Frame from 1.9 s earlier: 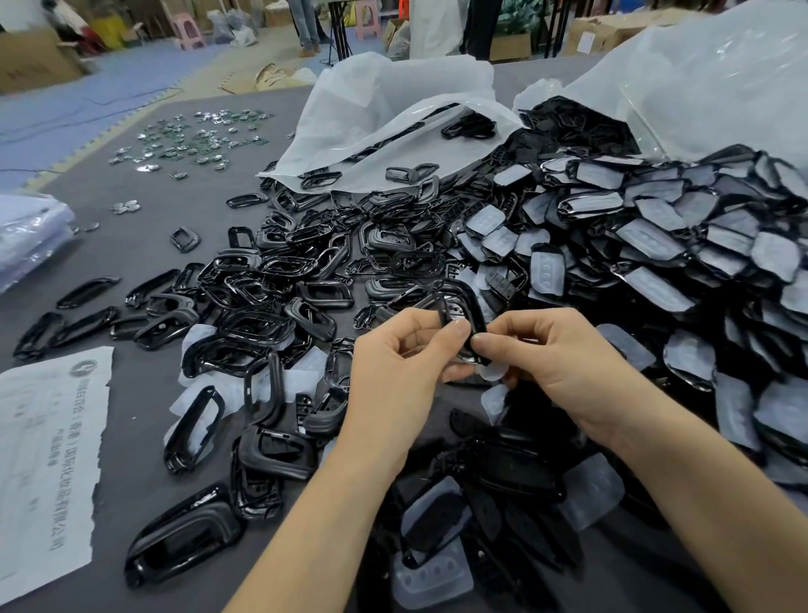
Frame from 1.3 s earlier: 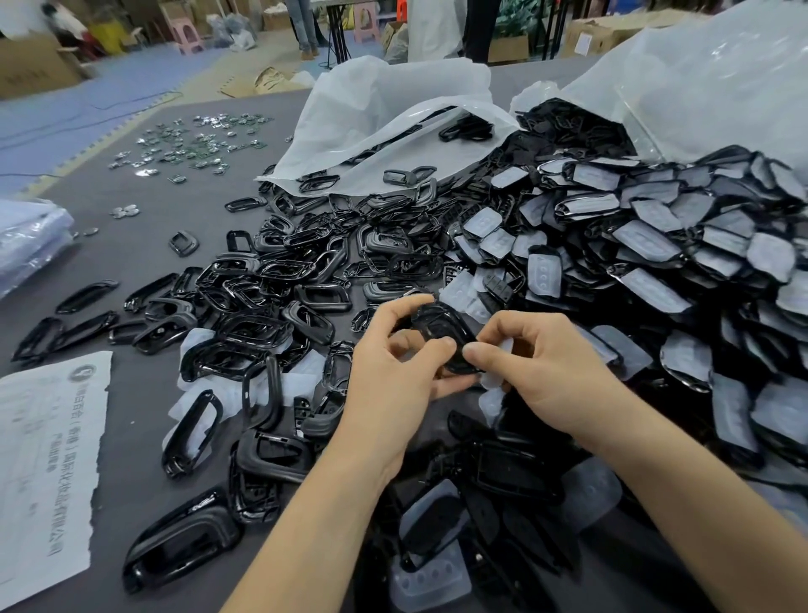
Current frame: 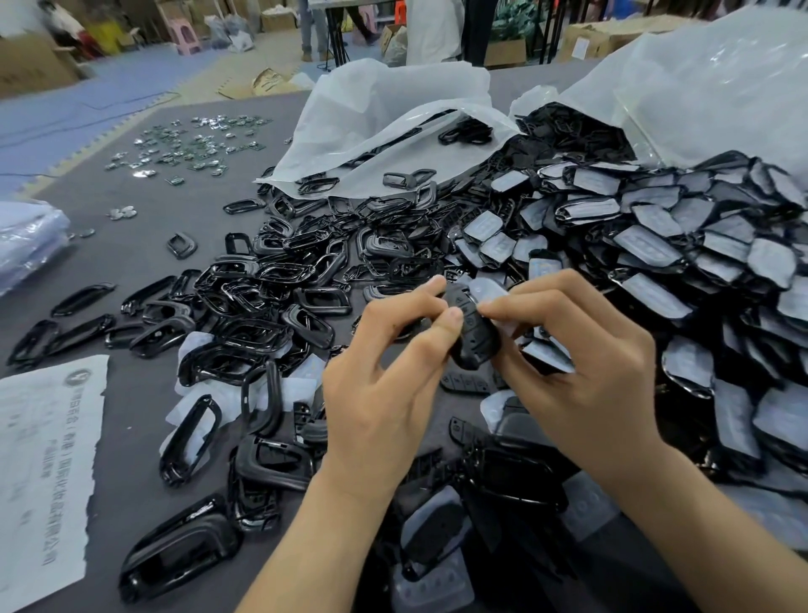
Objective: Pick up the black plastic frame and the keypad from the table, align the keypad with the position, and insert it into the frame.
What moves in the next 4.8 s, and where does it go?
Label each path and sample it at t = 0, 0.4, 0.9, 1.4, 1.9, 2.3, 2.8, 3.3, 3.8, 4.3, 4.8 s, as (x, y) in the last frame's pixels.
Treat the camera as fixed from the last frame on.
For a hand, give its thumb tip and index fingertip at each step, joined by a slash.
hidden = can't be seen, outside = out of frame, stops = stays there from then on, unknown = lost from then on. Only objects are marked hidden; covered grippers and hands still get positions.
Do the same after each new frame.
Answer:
black key shell frame with keypad: (467, 326) (466, 326) (464, 318) (440, 315) (466, 329) (478, 334) (488, 333) (493, 342) (492, 348) (488, 353) (497, 354)
translucent gray rubber pad: (487, 292) (484, 293) (497, 288) (481, 343) (480, 345) (484, 345) (492, 346) (500, 352) (494, 352) (491, 356) (500, 356)
left hand: (447, 318)/(451, 311) (443, 315)/(448, 310) (438, 312)/(444, 309) (433, 316)/(441, 299) (475, 340)/(480, 328) (487, 343)/(487, 335) (492, 343)/(493, 334) (497, 348)/(506, 335) (481, 341)/(496, 329) (483, 340)/(503, 321) (498, 342)/(505, 325)
right hand: (490, 314)/(487, 302) (491, 314)/(483, 302) (525, 289)/(528, 272) (482, 322)/(492, 314) (478, 327)/(496, 322) (478, 321)/(498, 318) (481, 315)/(500, 305) (485, 320)/(484, 323) (490, 318)/(492, 326) (490, 318)/(488, 333) (494, 317)/(499, 337)

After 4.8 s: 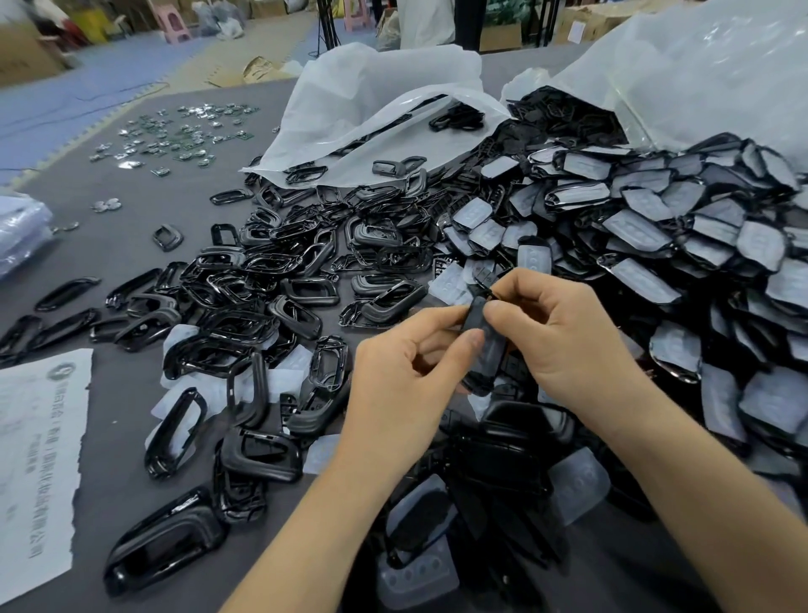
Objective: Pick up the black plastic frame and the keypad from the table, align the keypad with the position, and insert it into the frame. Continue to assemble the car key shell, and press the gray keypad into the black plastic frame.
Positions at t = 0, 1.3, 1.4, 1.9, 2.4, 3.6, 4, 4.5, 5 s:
black key shell frame with keypad: (482, 341) (485, 312) (486, 315) (455, 305) (469, 314) (779, 260) hidden hidden hidden
translucent gray rubber pad: (486, 344) (484, 315) (493, 318) hidden hidden (780, 258) hidden hidden hidden
black keypad: (450, 373) (450, 373) (450, 373) (450, 373) (450, 373) hidden (444, 370) (448, 316) (511, 307)
left hand: (483, 330)/(490, 312) (459, 340)/(486, 272) (464, 334)/(493, 292) (443, 306)/(465, 287) (447, 315)/(474, 294) (445, 375)/(450, 322) (443, 376)/(452, 364) (407, 326)/(417, 295) (419, 321)/(421, 301)
right hand: (481, 305)/(485, 324) (497, 304)/(488, 294) (496, 304)/(492, 294) (497, 291)/(485, 296) (505, 286)/(498, 305) (794, 227)/(792, 215) (696, 181)/(693, 174) (445, 313)/(436, 313) (515, 310)/(506, 290)

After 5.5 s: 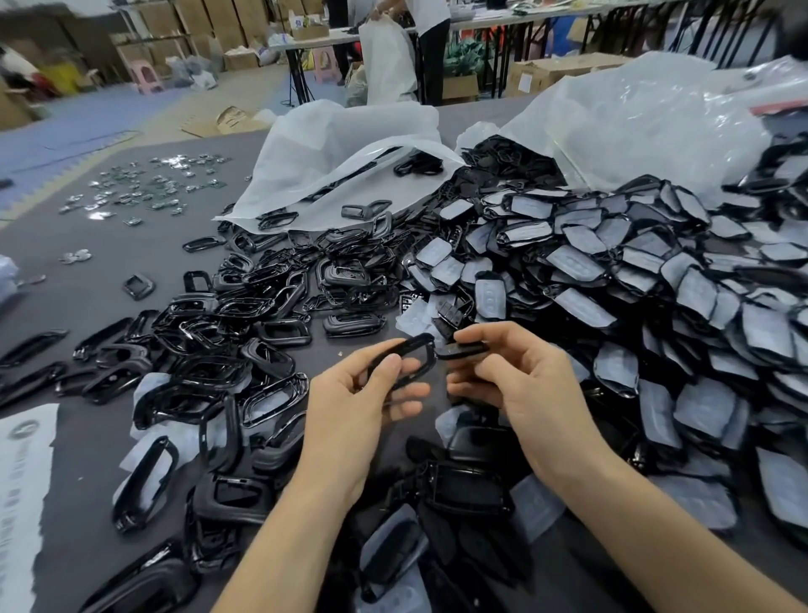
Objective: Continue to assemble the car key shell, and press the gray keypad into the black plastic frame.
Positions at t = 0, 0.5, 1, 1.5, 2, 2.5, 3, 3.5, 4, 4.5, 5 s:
black plastic frame: (403, 361) (436, 362) (445, 353) (445, 344) (438, 340) (424, 330) (427, 336) (426, 342) (442, 354) (449, 358) (421, 365)
black keypad: (461, 350) (451, 356) (456, 351) (462, 344) (453, 338) (432, 346) (433, 351) (443, 349) (443, 358) (447, 362) (422, 366)
left hand: (393, 358)/(404, 343) (435, 374)/(443, 333) (438, 384)/(436, 327) (427, 366)/(425, 314) (422, 362)/(421, 314) (413, 350)/(413, 309) (412, 351)/(414, 320) (407, 352)/(415, 324) (424, 361)/(434, 327) (432, 368)/(445, 339) (415, 368)/(418, 338)
right hand: (474, 363)/(452, 346) (456, 350)/(448, 349) (469, 343)/(469, 337) (474, 337)/(477, 333) (469, 339)/(472, 331) (459, 359)/(463, 366) (454, 363)/(455, 365) (464, 338)/(467, 334) (465, 343)/(470, 341) (463, 350)/(484, 326) (438, 361)/(460, 362)

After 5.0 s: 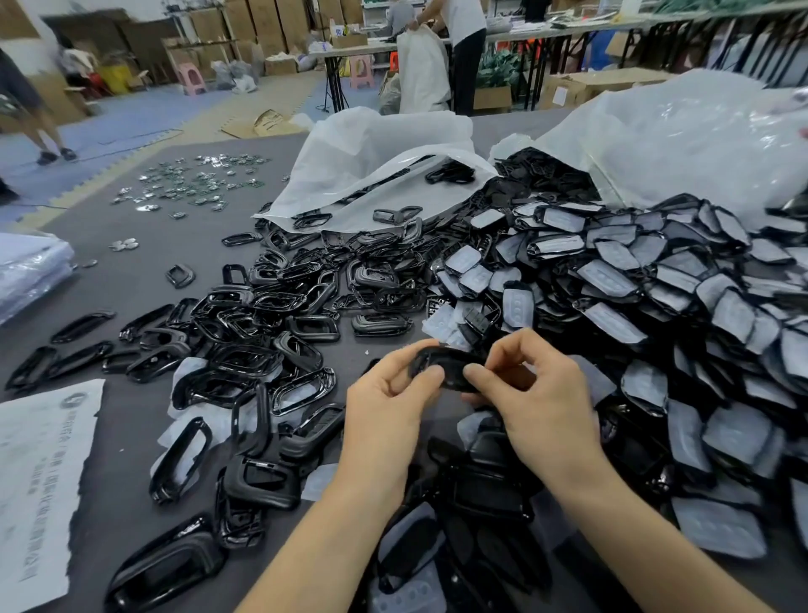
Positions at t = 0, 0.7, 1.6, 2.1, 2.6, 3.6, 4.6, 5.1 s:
black plastic frame: (447, 368) (369, 355) (408, 362) (414, 361) (416, 361) (419, 361) (459, 378) (474, 379)
black keypad: (448, 369) (373, 355) (413, 362) (420, 360) (422, 361) (427, 362) hidden hidden
translucent gray rubber pad: (441, 325) hidden (496, 333) (525, 334) (524, 343) (466, 375) (472, 381) (478, 376)
left hand: (440, 370)/(445, 341) (371, 346)/(370, 330) (405, 360)/(398, 351) (410, 359)/(405, 353) (412, 360)/(408, 356) (420, 359)/(415, 352) (469, 373)/(457, 370) (465, 371)/(464, 367)
right hand: (464, 365)/(487, 367) (443, 305)/(436, 300) (504, 340)/(518, 327) (512, 333)/(512, 331) (511, 332)/(504, 315) (479, 368)/(463, 366) (474, 369)/(488, 367) (482, 371)/(483, 361)

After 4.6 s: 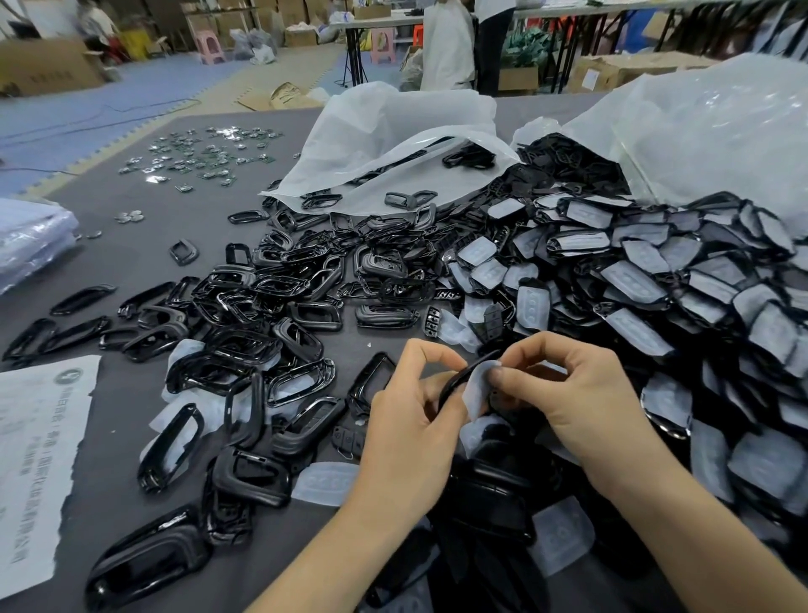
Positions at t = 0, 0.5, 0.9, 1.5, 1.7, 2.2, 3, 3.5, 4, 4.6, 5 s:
black plastic frame: (465, 383) (481, 385) (479, 385) (475, 395) (473, 395) (467, 393) (485, 372) (480, 369) (490, 363) (477, 364) (476, 362)
translucent gray rubber pad: (478, 388) (486, 384) (481, 385) (483, 396) (481, 397) (477, 397) (493, 374) (480, 371) hidden hidden hidden
left hand: (476, 378)/(463, 374) (472, 375)/(471, 372) (460, 370)/(467, 375) (465, 373)/(469, 390) (472, 377)/(468, 379) (461, 370)/(471, 381) (471, 368)/(479, 353) (459, 360)/(469, 350) (473, 376)/(505, 350) (465, 361)/(488, 343) (462, 363)/(487, 340)
right hand: (481, 374)/(497, 374) (490, 377)/(493, 368) (491, 374)/(495, 370) (478, 368)/(488, 373) (479, 369)/(480, 369) (482, 367)/(470, 356) (506, 335)/(505, 362) (489, 348)/(479, 351) (519, 346)/(500, 366) (510, 353)/(525, 374) (507, 354)/(525, 372)

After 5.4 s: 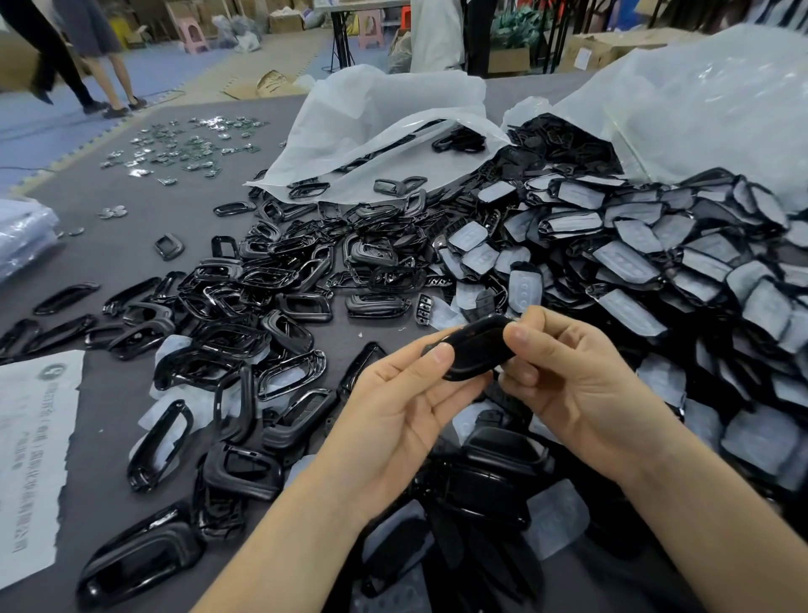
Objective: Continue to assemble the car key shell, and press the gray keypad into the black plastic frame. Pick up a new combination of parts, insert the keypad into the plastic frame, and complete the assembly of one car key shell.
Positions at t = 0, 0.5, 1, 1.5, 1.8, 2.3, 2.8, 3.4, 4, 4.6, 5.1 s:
black plastic frame: (471, 348) (509, 345) outside hidden hidden hidden hidden hidden hidden hidden hidden
black keypad: (475, 349) (514, 347) hidden hidden hidden hidden hidden hidden hidden hidden hidden
black plastic frame: (361, 365) (361, 365) (361, 365) (361, 365) (361, 365) (369, 336) (409, 331) (448, 339) (449, 329) (457, 337) (460, 333)
black keypad: (424, 310) (424, 310) (424, 310) (424, 310) (411, 313) (392, 318) (474, 313) (473, 327) (503, 321) (503, 317) (488, 311)
left hand: (452, 351)/(483, 325) (512, 360)/(516, 333) (783, 287)/outside outside (474, 322)/(477, 286) (363, 333)/(371, 325) (415, 351)/(415, 281) (455, 348)/(450, 291) (454, 358)/(452, 294) (460, 355)/(467, 306) (459, 367)/(460, 300)
right hand: (496, 341)/(536, 354) (526, 355)/(584, 358) outside (770, 205)/(769, 206) (509, 257)/(510, 262) (393, 323)/(374, 305) (481, 300)/(474, 290) (482, 326)/(484, 300) (502, 323)/(498, 330) (504, 319)/(497, 305) (507, 312)/(505, 307)

